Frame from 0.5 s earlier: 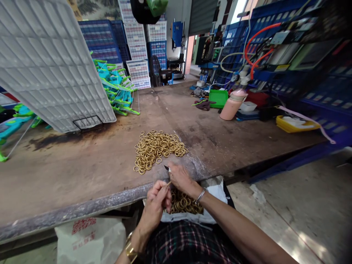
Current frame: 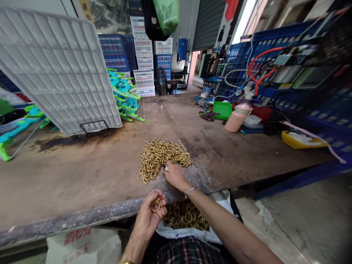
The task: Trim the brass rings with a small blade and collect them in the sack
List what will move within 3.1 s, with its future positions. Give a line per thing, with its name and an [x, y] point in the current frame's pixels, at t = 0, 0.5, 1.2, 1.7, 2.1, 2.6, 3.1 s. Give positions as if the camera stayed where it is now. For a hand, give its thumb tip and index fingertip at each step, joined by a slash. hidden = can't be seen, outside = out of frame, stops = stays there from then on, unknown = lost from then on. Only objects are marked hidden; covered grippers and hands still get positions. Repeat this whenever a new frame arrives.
small metal blade: [166, 169] [174, 182] [174, 180] [173, 187] [171, 188] [173, 165] [173, 175]
brass ring: hidden [166, 186] [167, 187] [166, 188] [167, 190] [158, 205] [159, 198]
left hand: [159, 192]/[160, 192] [164, 185]/[165, 188] [167, 186]/[169, 192] [166, 186]/[167, 193] [168, 189]/[168, 199] [162, 188]/[160, 192] [162, 183]/[161, 184]
right hand: [166, 170]/[167, 167] [168, 183]/[168, 184] [168, 181]/[168, 186] [171, 187]/[169, 190] [175, 189]/[171, 187] [173, 166]/[173, 162] [172, 175]/[169, 174]

